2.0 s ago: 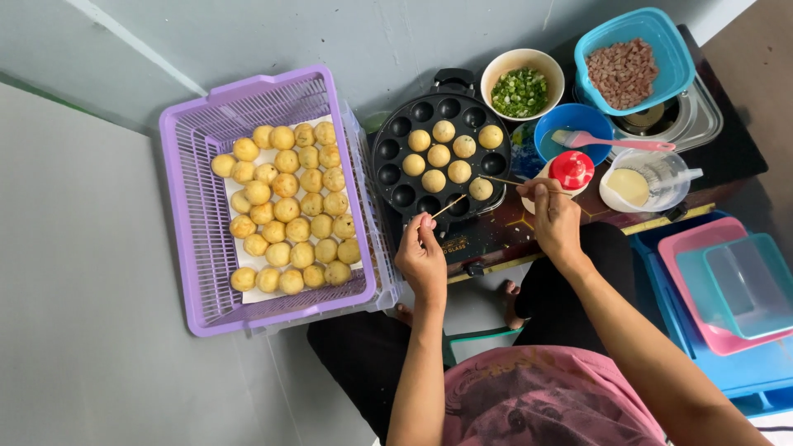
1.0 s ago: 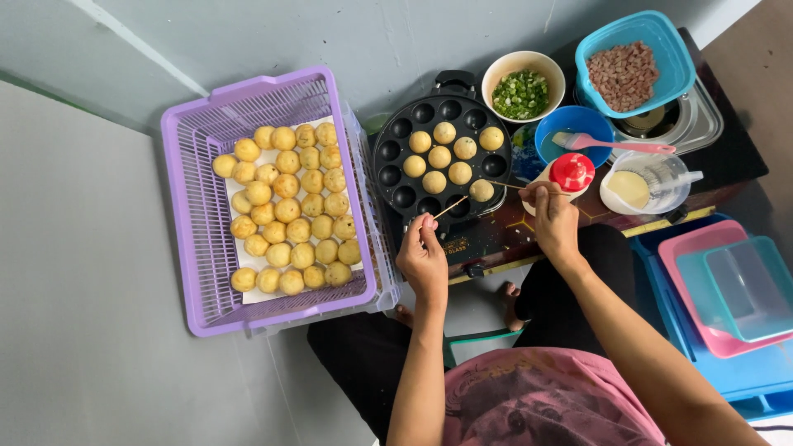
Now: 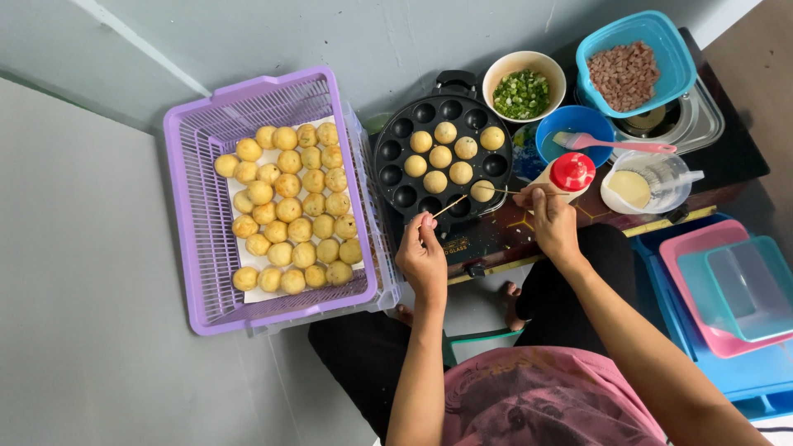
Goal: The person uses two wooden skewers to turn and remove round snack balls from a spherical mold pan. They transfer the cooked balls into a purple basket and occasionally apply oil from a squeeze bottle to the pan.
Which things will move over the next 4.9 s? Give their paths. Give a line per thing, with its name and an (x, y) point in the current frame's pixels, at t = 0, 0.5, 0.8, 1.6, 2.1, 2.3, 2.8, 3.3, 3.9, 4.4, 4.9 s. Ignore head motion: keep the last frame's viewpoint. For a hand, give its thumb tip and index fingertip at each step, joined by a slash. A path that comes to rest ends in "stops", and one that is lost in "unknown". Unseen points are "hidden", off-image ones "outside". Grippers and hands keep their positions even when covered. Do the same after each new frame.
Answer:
wooden skewer: (447, 208) (447, 208) (448, 208) (449, 208) (449, 208) (449, 208) (450, 208) (451, 208) (456, 205) (408, 198) (376, 214)
wooden skewer: (523, 192) (530, 186) (533, 188) (528, 195) (533, 190) (527, 195) (528, 193) (530, 192) (524, 199) (523, 184) (489, 167)
left hand: (426, 217)/(427, 212) (427, 218)/(428, 213) (426, 218)/(428, 214) (427, 218)/(429, 213) (428, 218)/(430, 213) (428, 217)/(429, 212) (429, 216)/(430, 211) (430, 217)/(433, 212) (437, 215)/(440, 209) (390, 207)/(390, 201) (338, 240)/(340, 230)
right hand: (537, 189)/(520, 192) (547, 185)/(529, 186) (549, 186)/(532, 187) (538, 194)/(523, 195) (547, 188)/(531, 189) (540, 193)/(524, 194) (543, 192)/(526, 192) (542, 191)/(527, 191) (535, 198)/(518, 196) (541, 185)/(524, 182) (490, 164)/(479, 164)

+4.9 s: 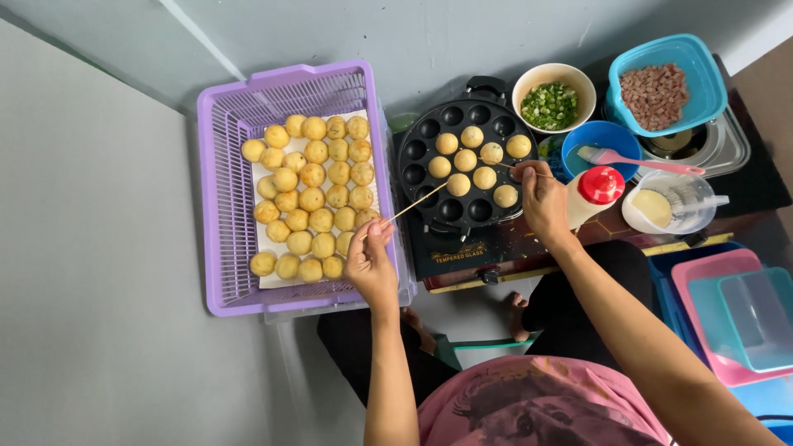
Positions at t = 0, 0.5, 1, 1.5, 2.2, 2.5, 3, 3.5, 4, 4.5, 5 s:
wooden skewer: (527, 170) (505, 165) (511, 165) (514, 143) (514, 139) (511, 139) (482, 150) (481, 159) (481, 163) (508, 170) (512, 183)
right hand: (529, 168)/(516, 167) (522, 166)/(507, 166) (528, 164)/(513, 165) (528, 143)/(517, 143) (529, 137)/(517, 138) (523, 140)/(511, 141) (489, 147)/(477, 152) (490, 156)/(477, 162) (491, 160)/(477, 168) (519, 164)/(501, 168) (525, 179)/(507, 183)

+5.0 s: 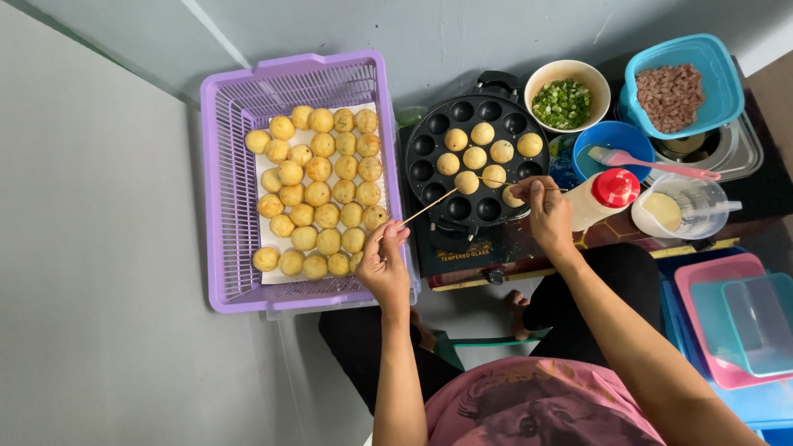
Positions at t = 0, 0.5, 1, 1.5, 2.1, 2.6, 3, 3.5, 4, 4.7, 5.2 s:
wooden skewer: (523, 185) (522, 187) (526, 187) (523, 188) (527, 193) (550, 188) (553, 182) (545, 186) (567, 202) (572, 174) (573, 170)
right hand: (537, 180)/(518, 184) (537, 183)/(519, 186) (544, 184)/(523, 186) (539, 185)/(518, 187) (543, 189)/(523, 189) (566, 186)/(547, 187) (573, 180)/(556, 181) (562, 184)/(544, 185) (589, 202)/(569, 200) (586, 190)/(575, 176) (586, 186)/(571, 169)

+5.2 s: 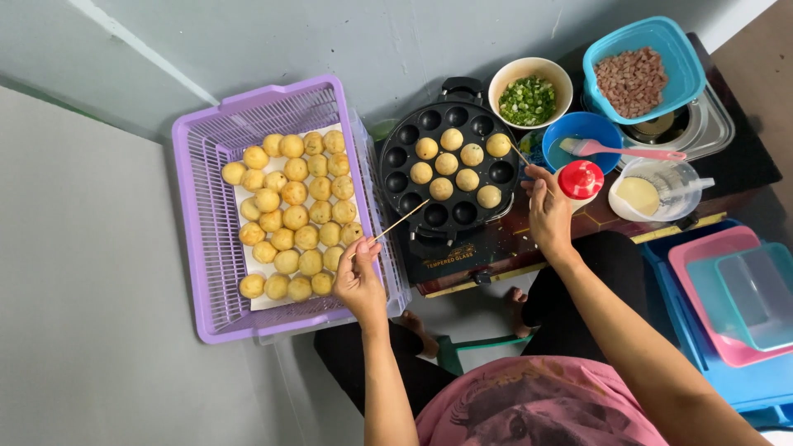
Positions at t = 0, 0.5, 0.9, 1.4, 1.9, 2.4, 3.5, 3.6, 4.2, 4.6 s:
wooden skewer: (398, 223) (398, 223) (454, 220) (470, 219) (466, 220) (467, 219) (467, 217) (475, 218) (492, 257) (429, 249)
wooden skewer: (530, 166) (538, 175) (545, 190) (546, 193) (540, 199) (548, 199) (544, 195) (548, 196) (498, 222) (460, 242)
left hand: (362, 245)/(363, 238) (363, 246)/(364, 238) (424, 238)/(425, 232) (442, 231)/(445, 228) (438, 233)/(441, 229) (440, 231)/(443, 227) (442, 229)/(445, 224) (451, 226)/(453, 219) (495, 252)/(497, 250) (441, 245)/(446, 239)
right hand: (544, 181)/(529, 165) (557, 184)/(538, 174) (563, 189)/(545, 191) (562, 187)/(544, 191) (553, 193)/(535, 199) (560, 198)/(542, 200) (557, 195)/(540, 197) (565, 193)/(547, 196) (593, 203)/(597, 198) (542, 210)/(596, 175)

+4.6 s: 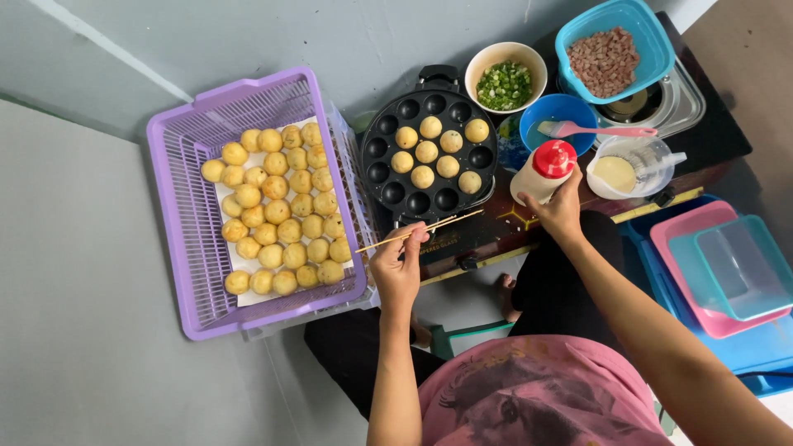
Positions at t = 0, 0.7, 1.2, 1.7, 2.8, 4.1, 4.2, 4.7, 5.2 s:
wooden skewer: (406, 234) (417, 214) (437, 206) (441, 202) (422, 211) hidden hidden (429, 187) (432, 187)
wooden skewer: (436, 225) (421, 213) (440, 204) (443, 201) (427, 208) (488, 184) (526, 173) (532, 198) (529, 201)
squeeze bottle with red cap: (543, 173) (538, 162) (519, 149) (519, 146) (535, 175) (541, 171) stops
left hand: (418, 229)/(422, 223) (420, 213)/(421, 206) (440, 211)/(438, 203) (444, 210)/(443, 202) (427, 210)/(425, 204) (471, 191)/(476, 189) (448, 188)/(453, 180) (407, 191)/(409, 188) (413, 190)/(414, 188)
right hand: (520, 192)/(571, 155) (533, 176)/(501, 149) (498, 163)/(477, 153) (502, 171)/(475, 155) (518, 189)/(559, 150) (486, 190)/(480, 186) (525, 171)/(509, 169) (541, 200)/(528, 195) (541, 203)/(525, 196)

